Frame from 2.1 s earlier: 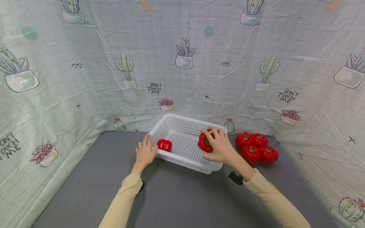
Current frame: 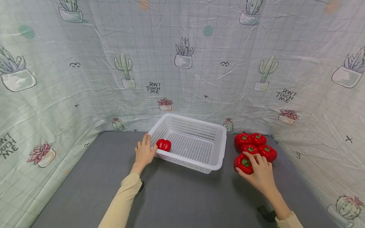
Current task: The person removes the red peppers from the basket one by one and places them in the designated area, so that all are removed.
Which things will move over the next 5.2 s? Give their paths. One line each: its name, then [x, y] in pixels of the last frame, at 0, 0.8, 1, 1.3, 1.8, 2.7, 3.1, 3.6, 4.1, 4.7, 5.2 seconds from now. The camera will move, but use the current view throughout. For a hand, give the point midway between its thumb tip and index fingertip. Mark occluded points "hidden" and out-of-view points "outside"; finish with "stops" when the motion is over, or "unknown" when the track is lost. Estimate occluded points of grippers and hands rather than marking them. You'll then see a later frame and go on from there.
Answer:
red bell pepper: [244, 164] [254, 166] [255, 166] [255, 166] [255, 168] [256, 169] [256, 169] [257, 169] [255, 168] [258, 170] [258, 170]
right hand: [240, 162] [251, 164] [252, 164] [253, 164] [254, 166] [255, 170] [255, 170] [255, 168] [249, 162] [223, 145] [203, 127]

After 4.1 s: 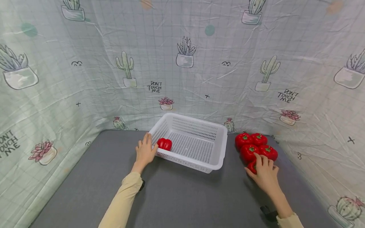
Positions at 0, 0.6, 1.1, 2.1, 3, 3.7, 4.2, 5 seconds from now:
red bell pepper: [164, 145] [164, 145] [164, 145] [164, 145] [164, 145] [164, 146] [170, 147] [178, 147]
right hand: [250, 162] [224, 145] [204, 127] [177, 128] [165, 144] [164, 148] [168, 149] [176, 148]

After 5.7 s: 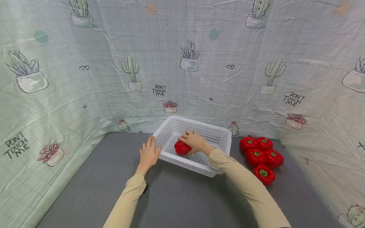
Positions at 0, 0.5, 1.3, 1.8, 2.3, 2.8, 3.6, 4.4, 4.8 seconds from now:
red bell pepper: [183, 148] [186, 143] [197, 143] [209, 145] [220, 152] [234, 160] [264, 169] [286, 170] [287, 170]
right hand: [181, 148] [184, 144] [195, 144] [207, 147] [217, 155] [232, 162] [262, 168] [281, 166] [285, 165]

